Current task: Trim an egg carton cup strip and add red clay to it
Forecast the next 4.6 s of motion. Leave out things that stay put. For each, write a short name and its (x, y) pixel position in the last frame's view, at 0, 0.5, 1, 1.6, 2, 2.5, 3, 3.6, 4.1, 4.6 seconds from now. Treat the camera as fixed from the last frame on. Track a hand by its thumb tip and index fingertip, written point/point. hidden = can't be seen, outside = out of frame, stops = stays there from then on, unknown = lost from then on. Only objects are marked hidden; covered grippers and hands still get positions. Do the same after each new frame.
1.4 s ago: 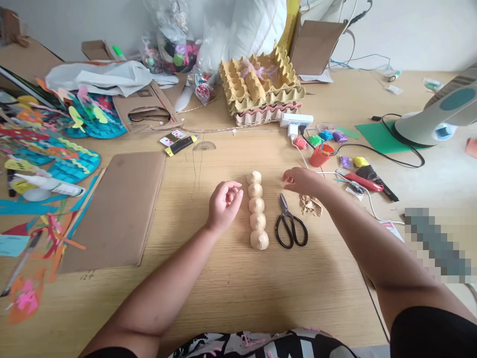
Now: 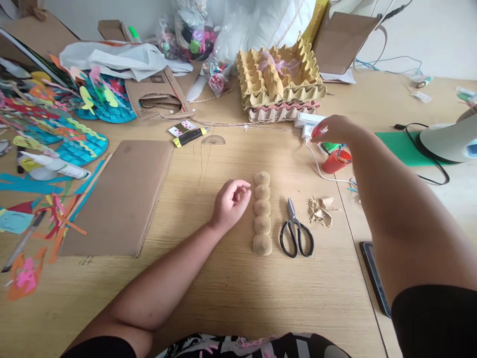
small plastic bag of red clay: (318, 131) (305, 195) (281, 225) (281, 227) (276, 221) stops
left hand: (248, 191)/(249, 187) (248, 190)/(247, 187) (268, 224)/(267, 228) (268, 229)/(258, 233) (266, 226)/(255, 231) (271, 236)/(263, 242) (268, 231)/(268, 235) (268, 229)/(267, 233) (269, 231)/(264, 228) (267, 232)/(269, 235)
right hand: (311, 141)/(318, 133) (308, 194)/(306, 196) (284, 230)/(276, 214) (281, 224)/(277, 227) (280, 225)/(281, 211) (268, 234)/(268, 235) (273, 230)/(268, 232) (272, 230)/(267, 232) (271, 230)/(266, 229) (265, 232)/(270, 238)

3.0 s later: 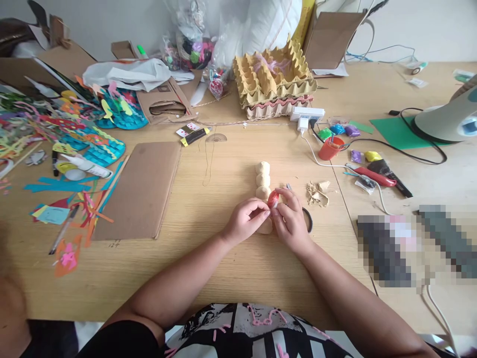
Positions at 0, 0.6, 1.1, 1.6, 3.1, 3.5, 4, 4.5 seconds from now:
left hand: (269, 211)/(269, 214) (269, 209)/(268, 213) (269, 210)/(265, 209) (268, 212)/(270, 215) (256, 203)/(257, 212) (256, 200)/(257, 212) (261, 205)/(260, 203) (257, 200)/(261, 202)
right hand: (273, 210)/(269, 212) (273, 210)/(268, 212) (272, 211)/(268, 211) (266, 212)/(272, 218) (269, 214)/(270, 206) (266, 215)/(268, 198) (271, 209)/(274, 197) (273, 208)/(271, 202)

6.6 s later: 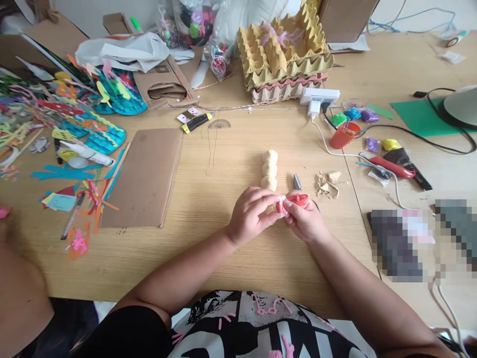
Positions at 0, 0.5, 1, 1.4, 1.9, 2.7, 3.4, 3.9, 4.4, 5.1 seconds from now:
small plastic bag of red clay: (294, 201) (292, 201) (291, 201) (292, 204) (289, 203) (292, 204) (290, 197) (298, 194) (292, 198) (284, 203)
piece of red clay: hidden hidden hidden hidden hidden hidden (270, 199) (243, 174) (269, 195) (259, 193)
left hand: (283, 211)/(284, 198) (282, 209)/(281, 199) (283, 211)/(283, 198) (285, 214)/(285, 201) (280, 211)/(280, 203) (280, 212)/(280, 206) (273, 199)/(274, 196) (240, 174)/(243, 178) (268, 198)/(267, 191) (268, 194)/(263, 190)
right hand: (284, 199)/(287, 204) (286, 197)/(284, 196) (294, 192)/(286, 199) (287, 198)/(286, 203) (284, 198)/(282, 204) (289, 194)/(287, 205) (297, 187)/(292, 201) (298, 186)/(298, 197) (297, 188)/(291, 197) (270, 212)/(283, 183)

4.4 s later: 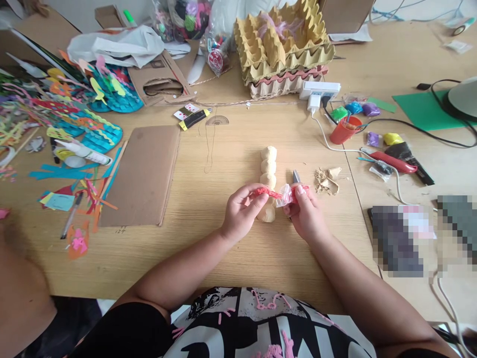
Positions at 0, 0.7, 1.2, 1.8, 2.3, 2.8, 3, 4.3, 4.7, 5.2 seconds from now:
small plastic bag of red clay: (291, 195) (283, 200) (283, 202) (280, 204) (283, 200) (283, 202) (284, 200) (283, 208) (292, 193) (280, 200)
piece of red clay: (268, 192) (258, 190) (262, 193) (264, 196) (265, 194) (263, 199) (266, 194) (267, 201) (247, 174) (261, 189)
left hand: (266, 194)/(266, 188) (267, 191)/(262, 187) (269, 195)/(265, 191) (275, 201)/(270, 199) (275, 197)/(275, 196) (276, 204)/(278, 198) (275, 199)/(277, 193) (278, 205)/(277, 202) (255, 180)/(251, 171) (270, 200)/(265, 183)
right hand: (296, 185)/(291, 194) (269, 209)/(282, 179) (267, 211)/(271, 188) (268, 207)/(269, 187) (272, 204)/(271, 189) (270, 208)/(273, 203) (272, 204)/(274, 203) (277, 203)/(281, 214) (292, 187)/(286, 192) (284, 192)/(271, 192)

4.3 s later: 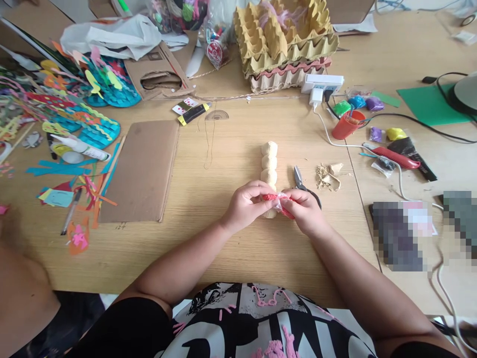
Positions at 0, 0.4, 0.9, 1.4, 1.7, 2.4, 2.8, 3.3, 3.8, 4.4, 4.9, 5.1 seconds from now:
small plastic bag of red clay: (284, 204) (294, 189) (282, 196) (281, 194) (280, 194) (285, 196) (285, 199) (282, 201) (285, 200) (285, 195) (316, 181) (317, 184)
piece of red clay: (268, 197) (248, 169) (262, 185) (261, 181) (266, 189) (259, 175) (262, 180) (257, 179) (257, 179) (246, 170) (253, 175) (265, 181)
black-handled scissors: (301, 186) (301, 186) (301, 186) (301, 186) (301, 186) (301, 186) (301, 186) (301, 186) (301, 186) (311, 183) (349, 186) (344, 189)
pile of egg carton scraps: (329, 175) (329, 175) (329, 175) (329, 175) (329, 175) (329, 175) (329, 175) (329, 175) (329, 175) (329, 175) (351, 174) (354, 175)
left hand: (280, 201)/(278, 198) (256, 176)/(251, 167) (271, 196)/(266, 179) (272, 195)/(266, 175) (274, 200)/(270, 183) (274, 193)/(263, 170) (275, 198)/(267, 175) (275, 194)/(261, 176) (273, 194)/(262, 177) (259, 182)/(250, 168) (259, 180)/(257, 172) (265, 184)/(269, 179)
right hand: (278, 199)/(282, 210) (293, 183)/(288, 188) (286, 188)/(272, 189) (283, 189)/(271, 189) (282, 191)/(269, 189) (276, 194)/(273, 192) (278, 195)/(277, 197) (282, 193)/(281, 195) (286, 190)/(288, 194) (286, 187)/(288, 190) (313, 179)/(312, 180) (291, 185)/(290, 171)

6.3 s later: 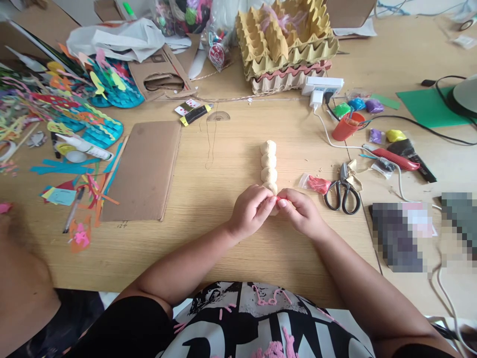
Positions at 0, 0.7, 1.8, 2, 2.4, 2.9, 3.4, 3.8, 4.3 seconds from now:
left hand: (276, 198)/(272, 205) (280, 207)/(276, 205) (270, 193)/(266, 205) (269, 195)/(274, 192) (275, 195)/(272, 198) (273, 193)/(264, 207) (272, 194)/(263, 208) (271, 202)/(260, 213) (268, 195)/(267, 189)
right hand: (277, 201)/(278, 209) (281, 200)/(284, 213) (284, 196)/(280, 207) (285, 194)/(284, 207) (286, 193)/(282, 205) (275, 202)/(281, 214) (274, 203)/(288, 214) (275, 205)/(289, 215) (275, 200)/(278, 198)

